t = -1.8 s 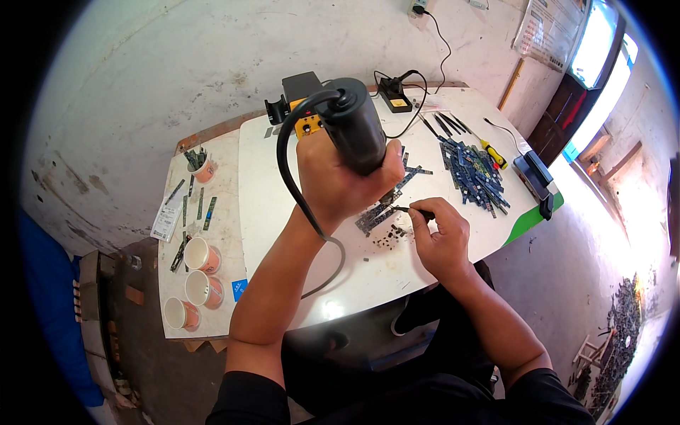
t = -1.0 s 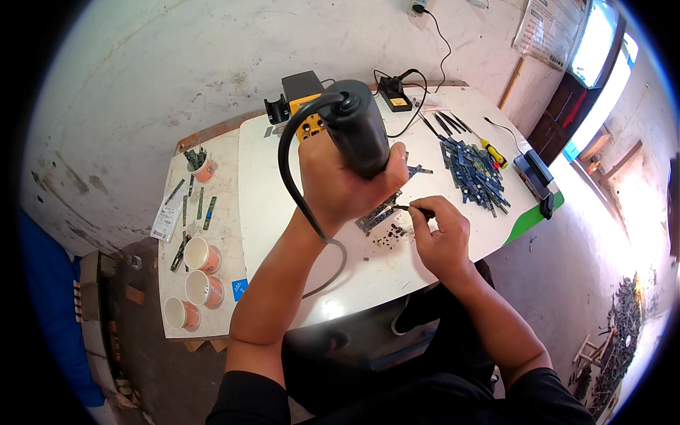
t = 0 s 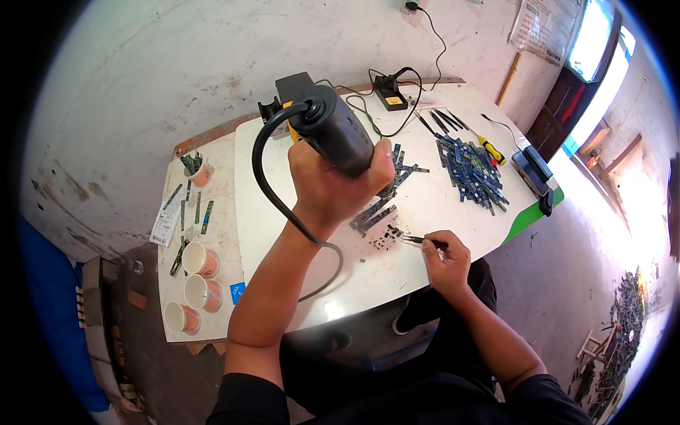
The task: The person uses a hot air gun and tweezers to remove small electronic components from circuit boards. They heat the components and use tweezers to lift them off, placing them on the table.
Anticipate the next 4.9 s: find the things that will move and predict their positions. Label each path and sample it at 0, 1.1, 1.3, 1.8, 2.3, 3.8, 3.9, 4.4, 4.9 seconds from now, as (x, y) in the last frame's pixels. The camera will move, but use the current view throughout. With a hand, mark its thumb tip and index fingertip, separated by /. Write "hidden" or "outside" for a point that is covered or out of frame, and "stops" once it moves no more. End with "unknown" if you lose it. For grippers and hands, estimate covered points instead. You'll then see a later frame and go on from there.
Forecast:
black hot air gun: (336, 132) (342, 131) (342, 131) (345, 133) (343, 131) (340, 136) (336, 132) (322, 150) (339, 121)
black curved tweezers: (425, 241) hidden hidden (421, 241) hidden (421, 242) (424, 238) (411, 165) (404, 163)
left hand: (386, 147)/(362, 151) (384, 152)/(366, 142) (384, 151)/(366, 142) (392, 151)/(369, 149) (391, 150)/(369, 149) (387, 152)/(364, 151) (385, 152)/(362, 149) (365, 153)/(361, 147) (384, 134)/(378, 128)

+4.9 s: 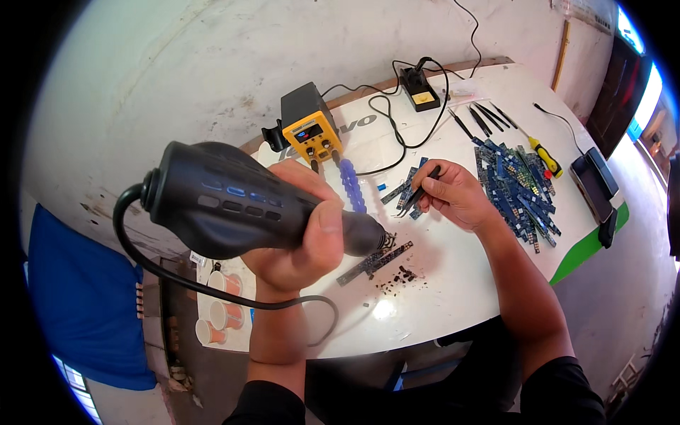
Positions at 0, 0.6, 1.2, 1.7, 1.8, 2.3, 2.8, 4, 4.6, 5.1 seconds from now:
black hot air gun: (255, 209) (261, 208) (262, 201) (269, 208) (264, 206) (261, 209) (261, 202) (263, 206) (267, 207) (270, 211)
left hand: (328, 206)/(319, 199) (317, 193)/(283, 173) (310, 185)/(266, 160) (323, 193)/(297, 182) (316, 189)/(292, 180) (322, 196)/(293, 182) (313, 186)/(278, 170) (319, 189)/(278, 169) (320, 191)/(291, 176) (327, 198)/(302, 191)

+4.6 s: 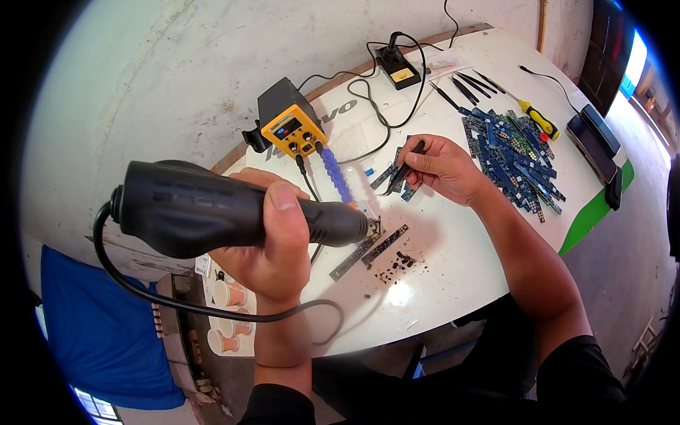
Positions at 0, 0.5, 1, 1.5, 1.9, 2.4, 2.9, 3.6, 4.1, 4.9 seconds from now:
black hot air gun: (234, 212) (236, 217) (229, 213) (229, 217) (193, 219) (172, 209) (186, 204) (176, 205) (179, 203) (156, 226)
black curved tweezers: (403, 169) (404, 169) (404, 168) (405, 168) (409, 156) (413, 182) (411, 192) (409, 201) (409, 201) (428, 249)
left hand: (284, 187)/(255, 177) (291, 194)/(266, 191) (282, 189)/(257, 187) (285, 191)/(269, 194) (268, 190)/(275, 197) (286, 186)/(277, 199) (297, 185)/(286, 189) (287, 180)/(278, 192) (291, 182)/(282, 192) (257, 179)/(256, 212)
right hand: (407, 155)/(404, 161) (406, 156)/(405, 161) (406, 156)/(405, 161) (407, 157)/(405, 160) (408, 151)/(403, 150) (421, 181)/(410, 175) (416, 199)/(405, 193) (416, 204)/(406, 199) (416, 204)/(408, 199) (431, 252)/(424, 246)

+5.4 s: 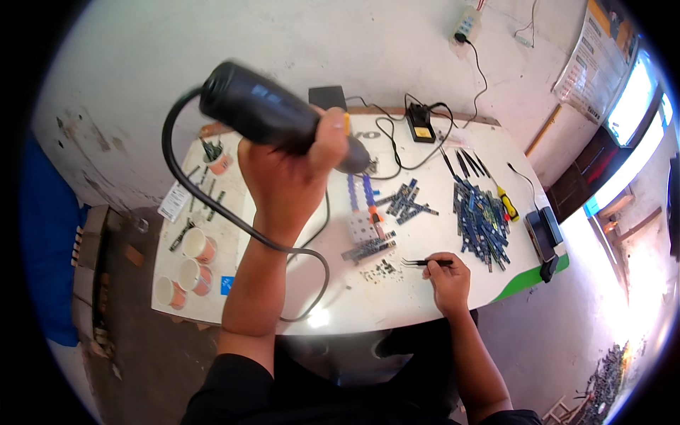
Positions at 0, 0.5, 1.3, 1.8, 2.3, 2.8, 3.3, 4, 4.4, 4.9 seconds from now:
black hot air gun: (278, 117) (290, 112) (297, 124) (300, 126) stops
black curved tweezers: (427, 262) (432, 261) (432, 258) (416, 245) (406, 240) (403, 241) (443, 219) (441, 212) (436, 221) (423, 239)
narrow circuit board strip: (367, 246) (367, 246) (367, 246) (367, 246) (367, 246) (366, 245) (412, 221) (414, 216) (420, 218) (420, 218)
left hand: (337, 114)/(326, 123) (299, 114)/(296, 94) (284, 128)/(298, 106) (276, 136)/(294, 114) (363, 205)/(353, 219) (369, 211)/(371, 220) (365, 214)/(361, 226) (351, 259)/(346, 252) (351, 258)/(347, 256) (347, 266)/(346, 263)
right hand: (430, 265)/(429, 260) (436, 262)/(435, 258) (436, 259)/(433, 254) (425, 244)/(419, 241) (414, 240)/(410, 237) (410, 240)/(408, 238) (447, 218)/(445, 217) (446, 208)/(444, 211) (440, 219)/(439, 219) (434, 231)/(426, 233)

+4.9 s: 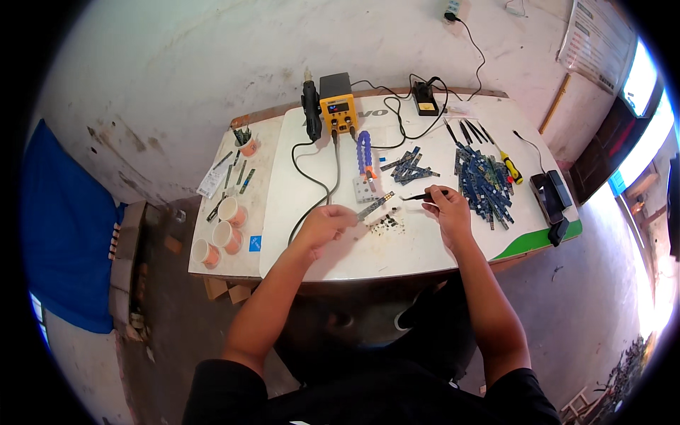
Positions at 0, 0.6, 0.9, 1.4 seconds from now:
black curved tweezers: (423, 197) (415, 217) (410, 215) (402, 209)
narrow circuit board strip: (375, 206) (377, 209) (371, 206) (362, 200)
left hand: (354, 221)/(354, 219) (352, 215)/(354, 215) (368, 175)/(370, 185) (371, 170)/(373, 180)
right hand: (432, 189)/(426, 192) (397, 200)/(398, 206) (393, 198)/(395, 204) (385, 192)/(388, 197)

